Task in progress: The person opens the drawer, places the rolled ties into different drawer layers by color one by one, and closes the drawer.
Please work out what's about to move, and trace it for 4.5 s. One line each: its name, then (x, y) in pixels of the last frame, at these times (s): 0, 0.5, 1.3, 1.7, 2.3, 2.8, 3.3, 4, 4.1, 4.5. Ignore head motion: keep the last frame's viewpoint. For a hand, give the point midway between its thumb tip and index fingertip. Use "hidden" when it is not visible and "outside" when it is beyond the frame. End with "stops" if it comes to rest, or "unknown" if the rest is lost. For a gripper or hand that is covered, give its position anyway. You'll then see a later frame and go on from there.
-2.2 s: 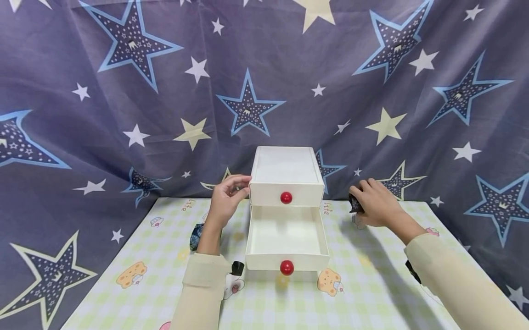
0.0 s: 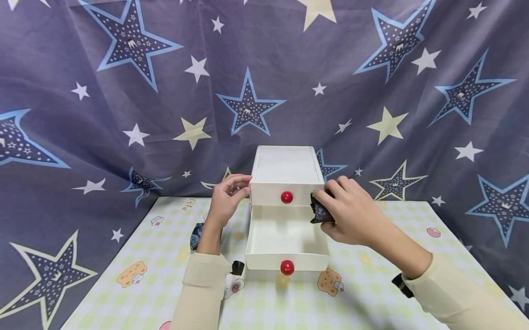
rolled dark brown floral tie: (322, 210) (304, 216) (285, 226) (286, 228) (287, 232) (288, 234) (290, 235) (294, 229) stops
right hand: (314, 206) (297, 213) (279, 224) (280, 228) (279, 232) (277, 236) (280, 236) (276, 232) (273, 236) (268, 252)

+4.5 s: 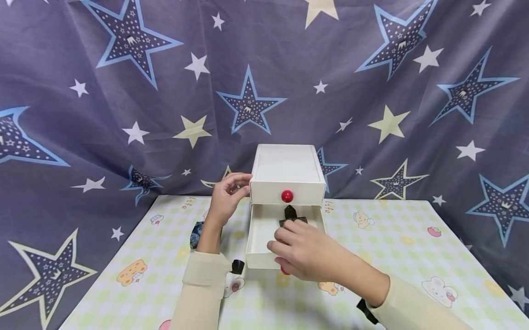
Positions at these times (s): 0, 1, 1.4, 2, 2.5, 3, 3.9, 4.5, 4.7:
right hand: (269, 251) (270, 279) (271, 281) (274, 273) (274, 269) (274, 267) (275, 263) (277, 257) (276, 257)

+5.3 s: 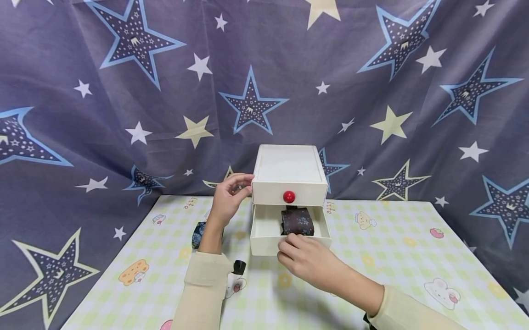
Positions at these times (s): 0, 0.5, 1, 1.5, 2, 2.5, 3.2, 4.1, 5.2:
white drawer with red knob: (290, 234) (290, 231) (289, 229) (290, 227) (289, 225) (288, 223) (289, 220) (288, 217) (288, 216)
right hand: (279, 253) (278, 249) (278, 244) (278, 241) (276, 235) (276, 233) (277, 229) (277, 223) (279, 222)

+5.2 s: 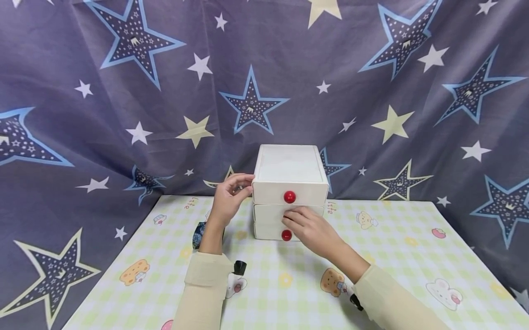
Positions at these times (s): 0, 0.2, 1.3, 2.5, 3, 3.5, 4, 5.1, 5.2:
left hand: (247, 182) (247, 183) (247, 183) (246, 182) (241, 193) (244, 223) (253, 239) (278, 243) (278, 243)
right hand: (280, 222) (281, 221) (319, 178) (317, 185) stops

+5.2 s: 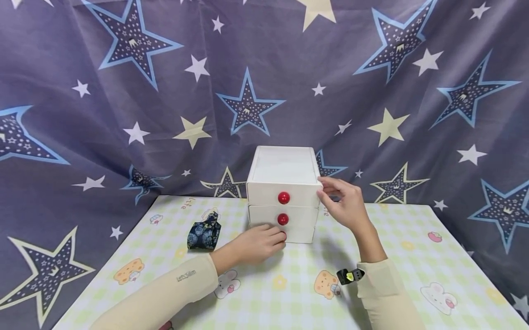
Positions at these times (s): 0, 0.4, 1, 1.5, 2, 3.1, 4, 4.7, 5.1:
left hand: (273, 243) (277, 243) (277, 241) (278, 241) (278, 241) (278, 247) (279, 251) (279, 255) (279, 258)

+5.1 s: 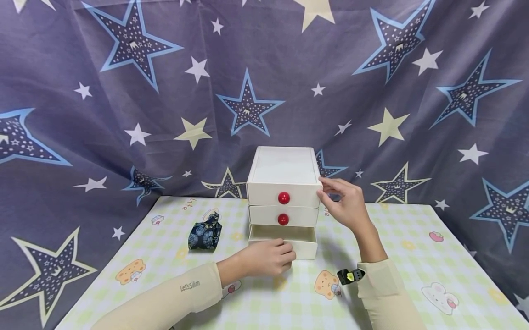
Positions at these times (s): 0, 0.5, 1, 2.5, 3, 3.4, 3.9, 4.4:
left hand: (280, 258) (280, 262) (280, 266) (281, 267) (280, 268) (281, 270) (280, 271) (279, 275)

